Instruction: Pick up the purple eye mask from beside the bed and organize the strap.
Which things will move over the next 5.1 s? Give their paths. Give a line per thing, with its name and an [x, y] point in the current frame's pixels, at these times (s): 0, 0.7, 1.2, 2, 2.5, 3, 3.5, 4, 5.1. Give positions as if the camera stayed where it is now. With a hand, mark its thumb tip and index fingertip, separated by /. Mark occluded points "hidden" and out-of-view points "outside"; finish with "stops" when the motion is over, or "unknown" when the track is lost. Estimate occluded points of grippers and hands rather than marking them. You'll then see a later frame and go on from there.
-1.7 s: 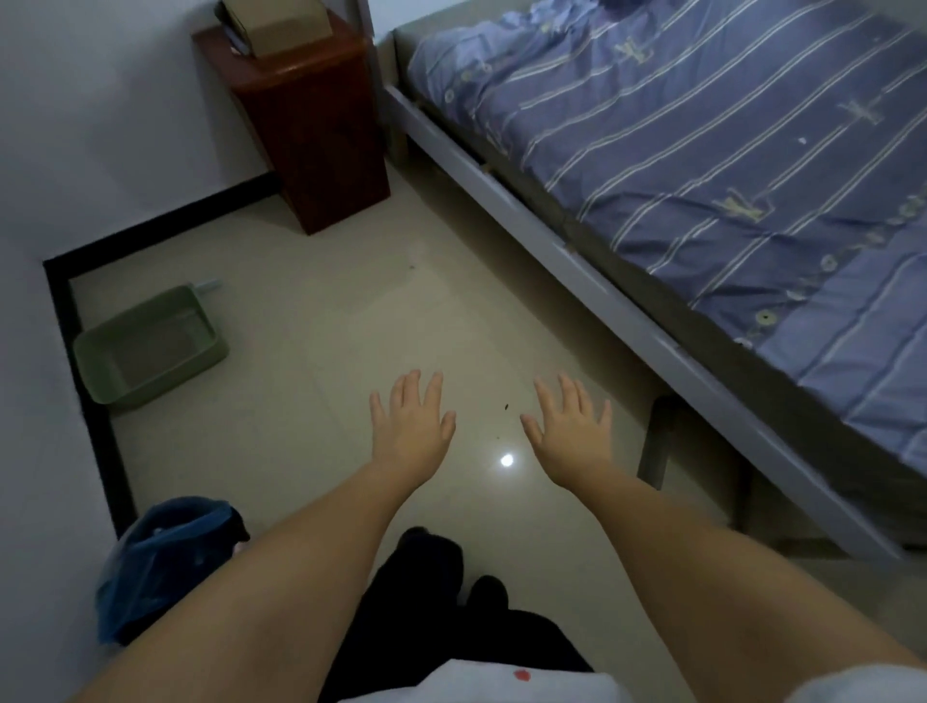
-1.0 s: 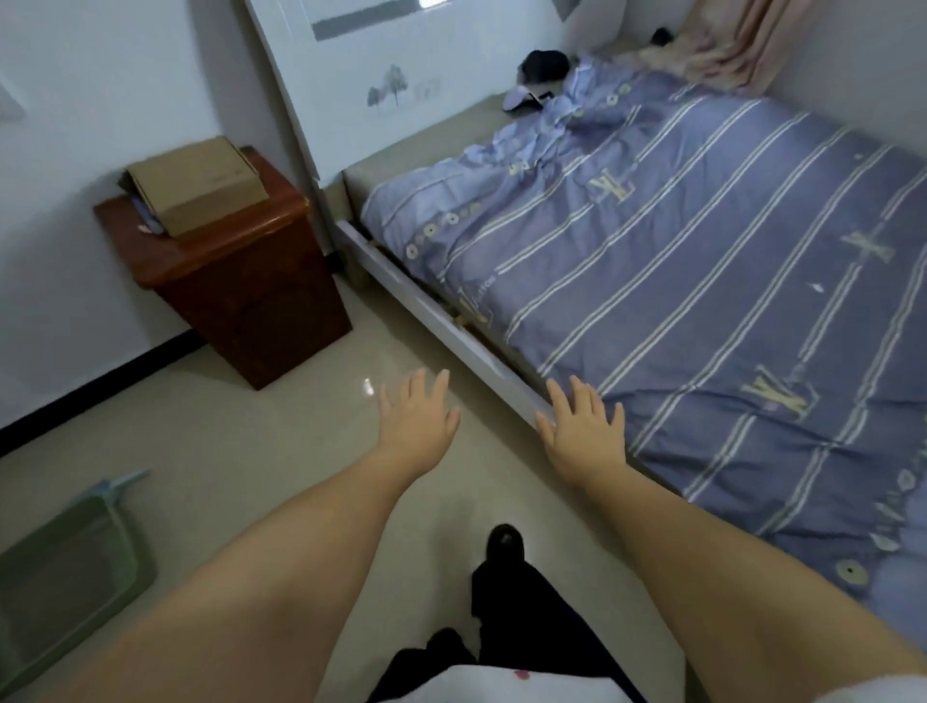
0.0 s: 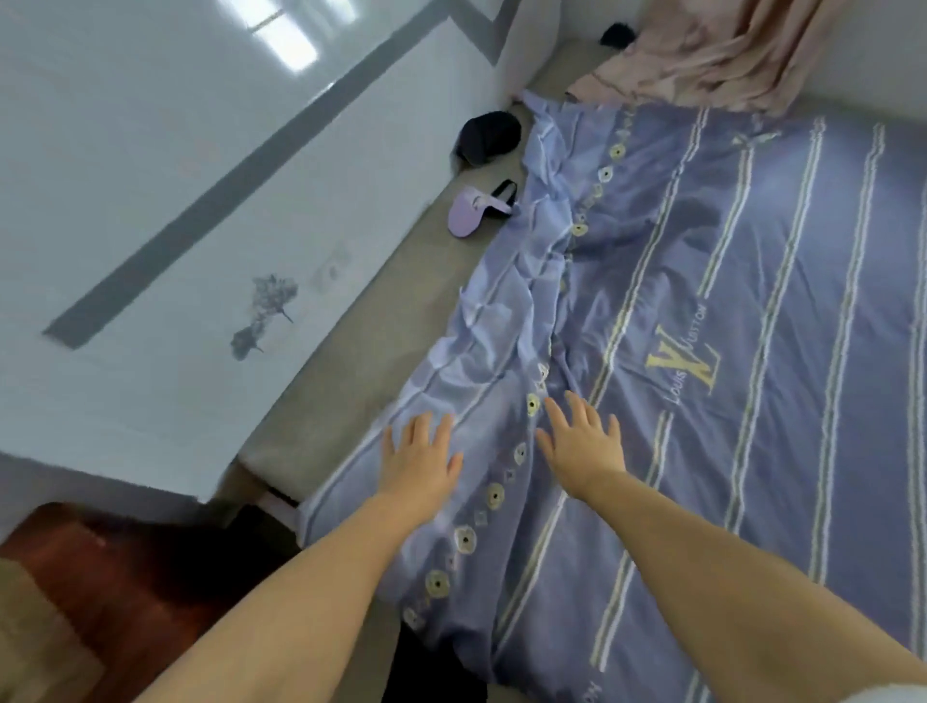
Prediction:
purple eye mask: [474, 209] [474, 209] [462, 255] outside hidden hidden hidden hidden hidden
left hand: [456, 449]/[445, 412] [460, 216]/[436, 210] [457, 266]/[462, 260] [503, 655]/[508, 605] unknown
right hand: [540, 426]/[547, 391] [489, 320]/[494, 303] [490, 322]/[495, 303] [566, 702]/outside unknown

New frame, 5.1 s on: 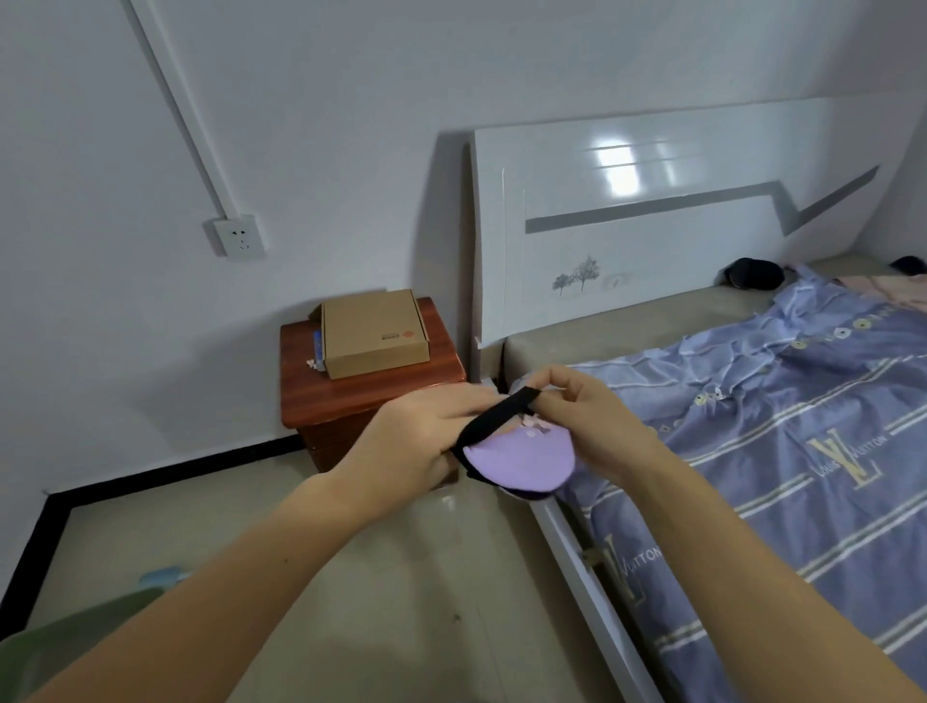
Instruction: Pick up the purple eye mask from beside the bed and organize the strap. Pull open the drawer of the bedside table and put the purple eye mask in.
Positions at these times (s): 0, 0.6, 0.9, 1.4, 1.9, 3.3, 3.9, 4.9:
purple eye mask: [519, 454] [508, 395] [481, 398] [417, 436] [444, 422] [469, 490] [353, 450] hidden
wooden bedside table drawer: [355, 431] [355, 431] [355, 431] [355, 431] [355, 431] [393, 459] [403, 461] [403, 461]
left hand: [483, 428]/[507, 409] [448, 413]/[484, 423] [436, 434]/[452, 407] [400, 441]/[399, 449] [325, 440]/[309, 437] [320, 503]/[314, 492] [337, 454]/[337, 452] [454, 344]/[457, 346]
right hand: [517, 394]/[518, 402] [507, 358]/[499, 384] [490, 367]/[477, 387] [435, 438]/[426, 441] [442, 404]/[462, 396] [472, 473]/[476, 460] [370, 447]/[372, 454] [507, 342]/[513, 343]

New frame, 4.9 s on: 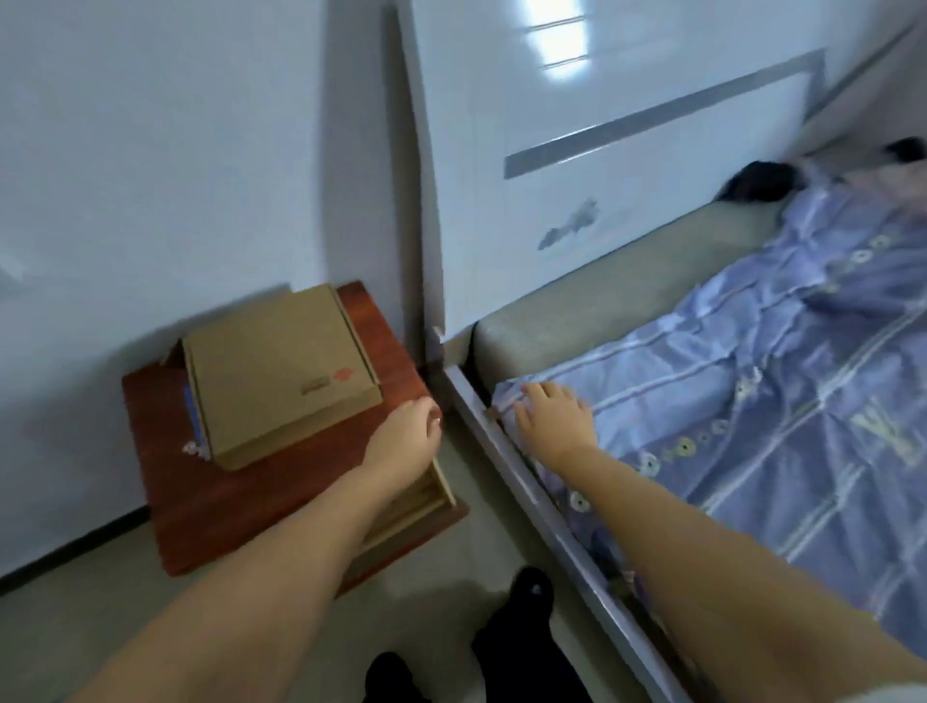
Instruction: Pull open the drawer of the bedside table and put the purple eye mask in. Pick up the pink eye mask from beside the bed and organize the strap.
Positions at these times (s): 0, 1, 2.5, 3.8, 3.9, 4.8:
pink eye mask with black backing: [760, 181] [760, 181] [769, 261] outside outside [529, 671]
left hand: [435, 416]/[437, 412] [709, 273]/[707, 267] [705, 278]/[737, 267] outside outside outside
right hand: [518, 398]/[521, 387] [732, 283]/[735, 281] [786, 277]/[763, 266] outside/[457, 684] outside [565, 657]/[528, 647]

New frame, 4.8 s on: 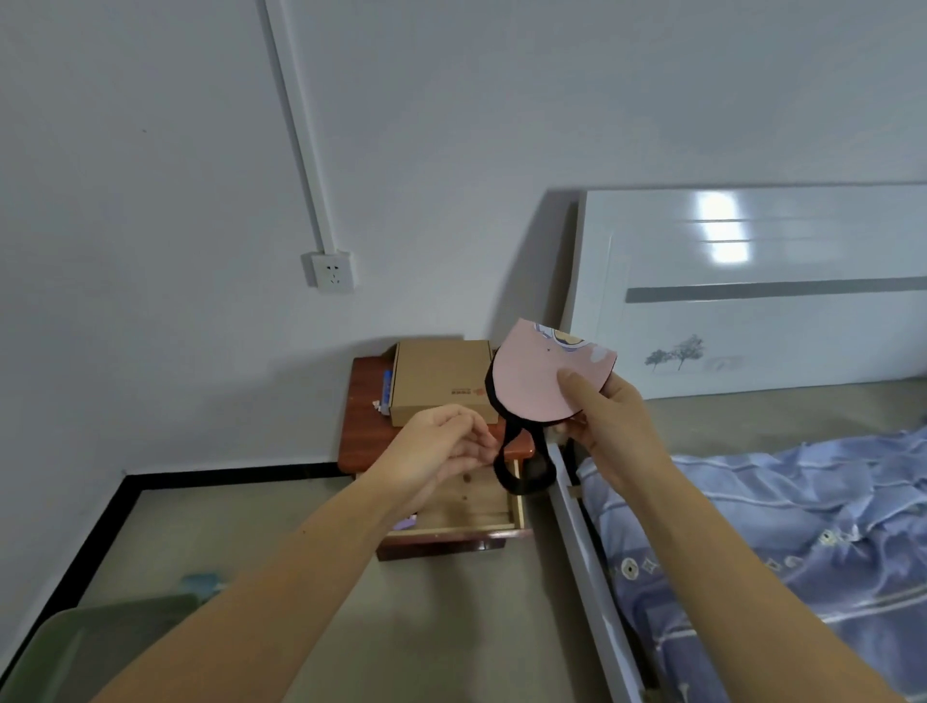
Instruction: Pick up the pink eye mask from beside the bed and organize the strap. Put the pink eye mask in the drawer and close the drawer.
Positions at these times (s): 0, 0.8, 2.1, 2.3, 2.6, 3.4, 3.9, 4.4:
pink eye mask with black backing: [547, 374] [531, 393] [491, 458] [495, 426] [455, 467] [441, 477] [432, 439] [432, 439]
wooden bedside table drawer: [453, 512] [453, 512] [453, 512] [453, 512] [453, 512] [453, 512] [439, 511] [439, 475]
left hand: [475, 419]/[495, 432] [491, 469]/[485, 461] [455, 450]/[483, 436] [420, 471]/[458, 460] [450, 505]/[449, 502] [437, 507]/[435, 511] [385, 540]/[386, 538] [384, 486]/[385, 486]
right hand: [560, 374]/[550, 361] [543, 386]/[539, 381] [499, 436]/[497, 450] [514, 429]/[510, 438] [481, 499]/[477, 500] [472, 504]/[477, 498] [485, 526]/[481, 530] [486, 487]/[490, 483]

